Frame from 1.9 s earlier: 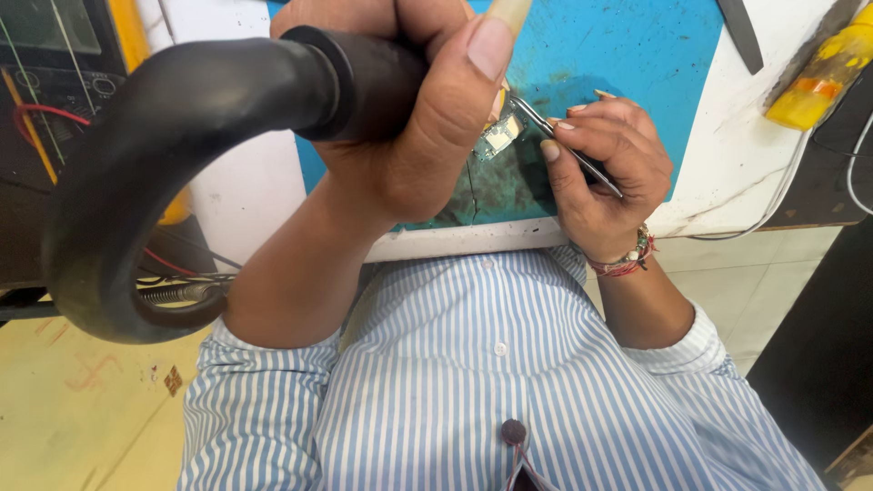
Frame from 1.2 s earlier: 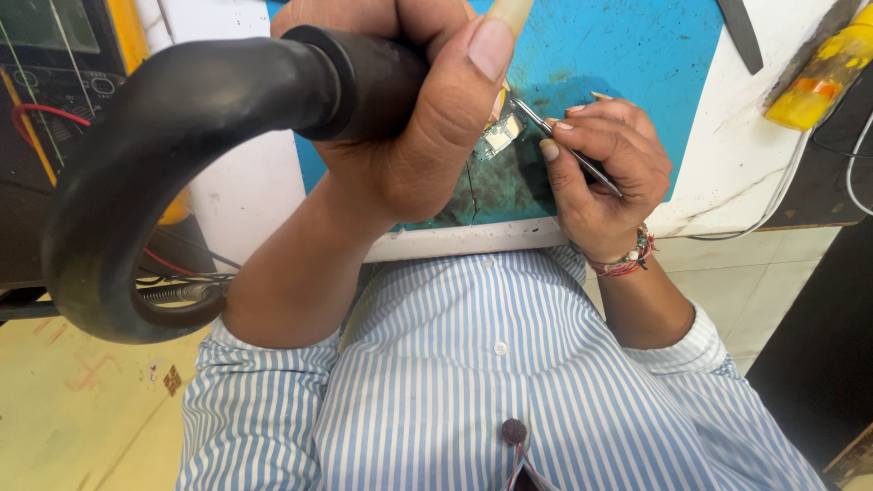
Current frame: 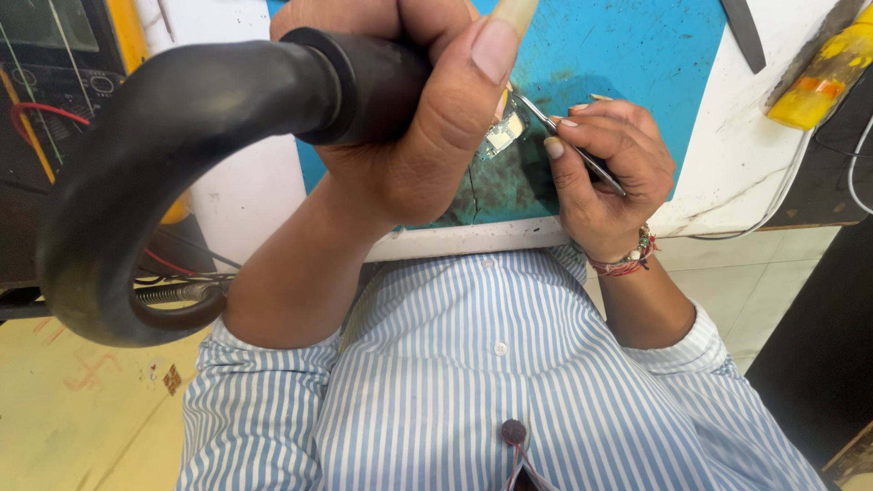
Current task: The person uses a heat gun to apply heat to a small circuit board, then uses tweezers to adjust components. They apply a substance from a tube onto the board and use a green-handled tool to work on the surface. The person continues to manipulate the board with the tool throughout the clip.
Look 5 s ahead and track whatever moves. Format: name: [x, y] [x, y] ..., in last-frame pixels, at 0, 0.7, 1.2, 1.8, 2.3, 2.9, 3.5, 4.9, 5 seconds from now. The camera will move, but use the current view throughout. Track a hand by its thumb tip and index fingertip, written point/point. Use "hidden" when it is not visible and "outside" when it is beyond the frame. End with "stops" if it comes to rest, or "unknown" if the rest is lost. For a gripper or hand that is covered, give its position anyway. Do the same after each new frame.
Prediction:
black and yellow heat gun: [375, 90] [288, 347] [110, 368] outside outside hidden hidden hidden hidden
curved metal tweezers: [566, 139] [581, 129] [590, 123] [611, 110] [612, 117] [604, 119] [588, 125] [548, 127] [553, 126]
small circuit board: [501, 127] [501, 127] [501, 127] [501, 127] [501, 127] [501, 127] [454, 145] stops
left hand: [496, 33]/[469, 85] [220, 384]/[237, 379] outside/[3, 465] outside outside [480, 160]/[431, 103] [455, 173]/[431, 108] [460, 175]/[427, 117] [459, 174]/[429, 119]
right hand: [552, 135]/[563, 125] [563, 124]/[579, 112] [574, 118]/[590, 105] [597, 101]/[612, 84] [600, 113]/[615, 96] [589, 117]/[605, 100] [570, 120]/[589, 101] [529, 115]/[536, 111] [531, 113]/[541, 109]

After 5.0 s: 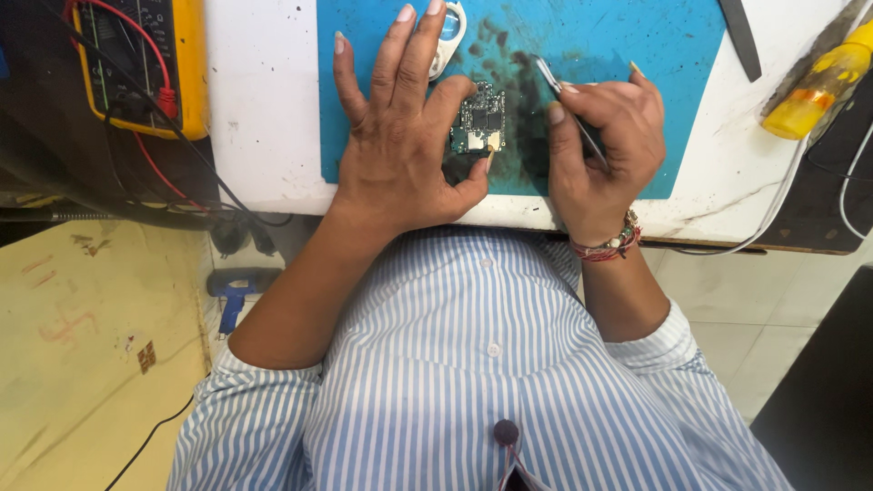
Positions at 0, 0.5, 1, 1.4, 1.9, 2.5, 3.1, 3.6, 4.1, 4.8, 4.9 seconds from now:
curved metal tweezers: [573, 115] [558, 164] [556, 154] [560, 160] [556, 157] [557, 157] [557, 156] [558, 156] [559, 159] [605, 119] [605, 120]
right hand: [554, 102]/[563, 97] [543, 154]/[553, 149] [542, 144]/[551, 139] [547, 148]/[554, 145] [542, 147]/[549, 144] [544, 146]/[550, 143] [542, 147]/[549, 144] [543, 146]/[550, 143] [545, 149]/[552, 146] [590, 112]/[606, 102] [590, 112]/[604, 104]

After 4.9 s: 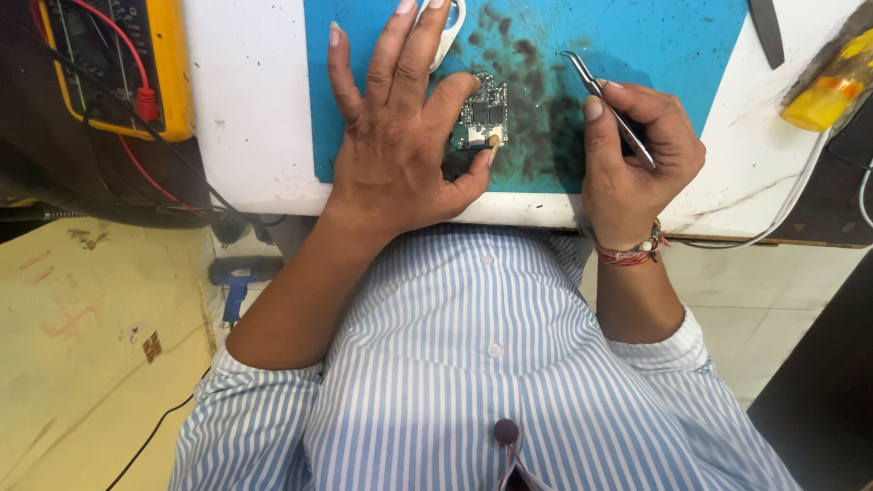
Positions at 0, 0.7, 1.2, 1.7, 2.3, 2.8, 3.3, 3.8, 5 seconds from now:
curved metal tweezers: [611, 110] [607, 116] [608, 114] [611, 128] [626, 118] [666, 103] [589, 163] [564, 165] [612, 50]
right hand: [595, 102]/[610, 93] [595, 103]/[605, 96] [596, 102]/[607, 96] [600, 112]/[611, 111] [616, 108]/[633, 105] [673, 116]/[684, 90] [580, 149]/[586, 146] [555, 156]/[566, 148] [771, 110]/[823, 71]

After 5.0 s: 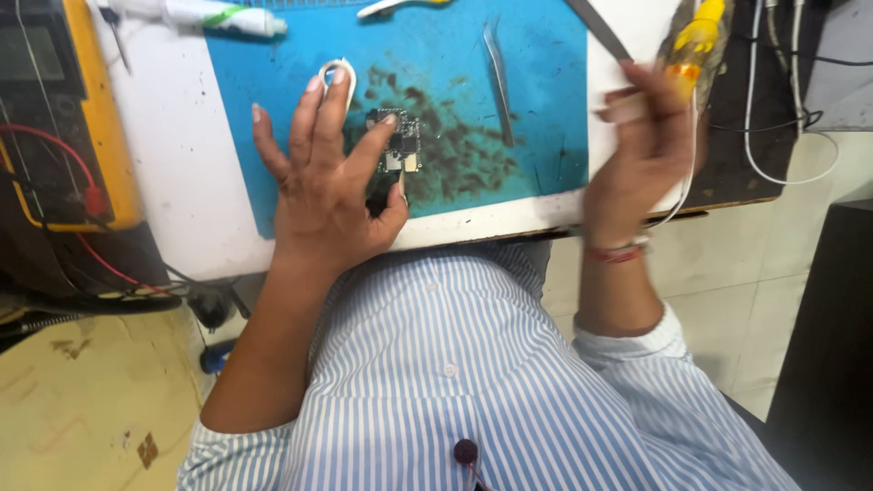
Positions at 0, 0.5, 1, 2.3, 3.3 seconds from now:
small circuit board: [397, 140] [404, 132] [398, 128] [395, 122] [393, 122]
green-handled soldering iron: hidden [826, 82] [730, 165] [486, 205] [485, 205]
left hand: [397, 187]/[385, 135] [411, 175]/[367, 125] [398, 175]/[364, 129] [385, 172]/[365, 147] [393, 167]/[367, 143]
right hand: [618, 104]/[645, 67] outside [755, 88]/[780, 73] [473, 196]/[486, 192] [472, 195]/[481, 193]

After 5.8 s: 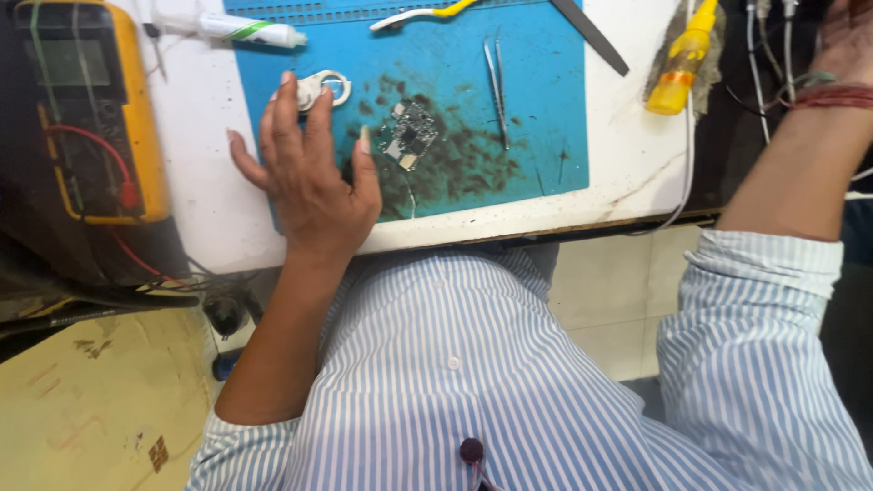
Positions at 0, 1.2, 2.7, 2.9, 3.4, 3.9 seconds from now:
curved metal tweezers: [498, 94] [498, 94] [485, 149] [462, 158] [456, 159] [482, 158]
white and green syringe tube: [239, 29] [222, 58] [336, 147] [343, 147] [350, 149] [339, 132]
left hand: [363, 147]/[324, 95] [256, 94]/[232, 63] [350, 151]/[330, 133] [353, 152]/[333, 134] [356, 154]/[338, 136] [343, 142]/[327, 117]

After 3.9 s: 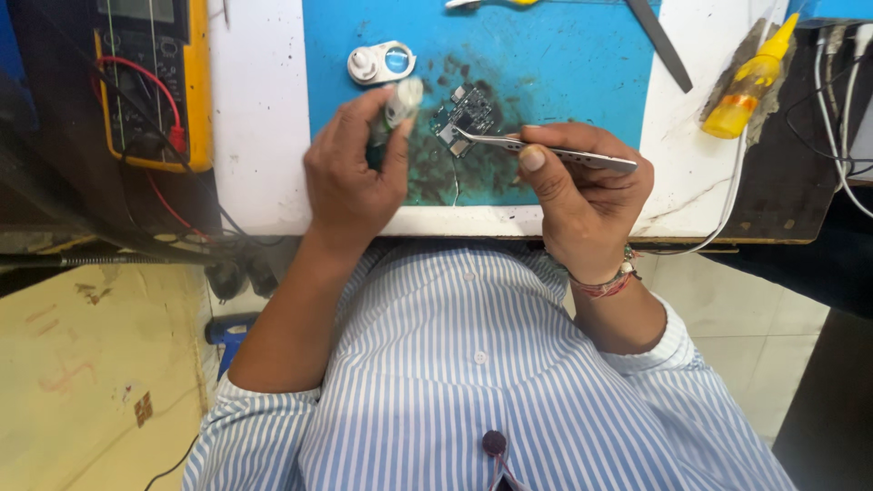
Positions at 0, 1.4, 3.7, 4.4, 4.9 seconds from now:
curved metal tweezers: [546, 150] [522, 155] [561, 63] stops
small circuit board: [467, 117] [453, 111] stops
green-handled soldering iron: hidden hidden [783, 187] [537, 202] [536, 201]
white and green syringe tube: [398, 106] [292, 47] stops
left hand: [397, 118]/[386, 90] [446, 163]/[435, 146] [445, 165]/[438, 146] [445, 160]/[435, 152] [444, 161]/[434, 153]
right hand: [528, 151]/[531, 131] [506, 149]/[513, 145] [829, 100]/[855, 80] [518, 187]/[532, 183] [519, 187]/[533, 183]

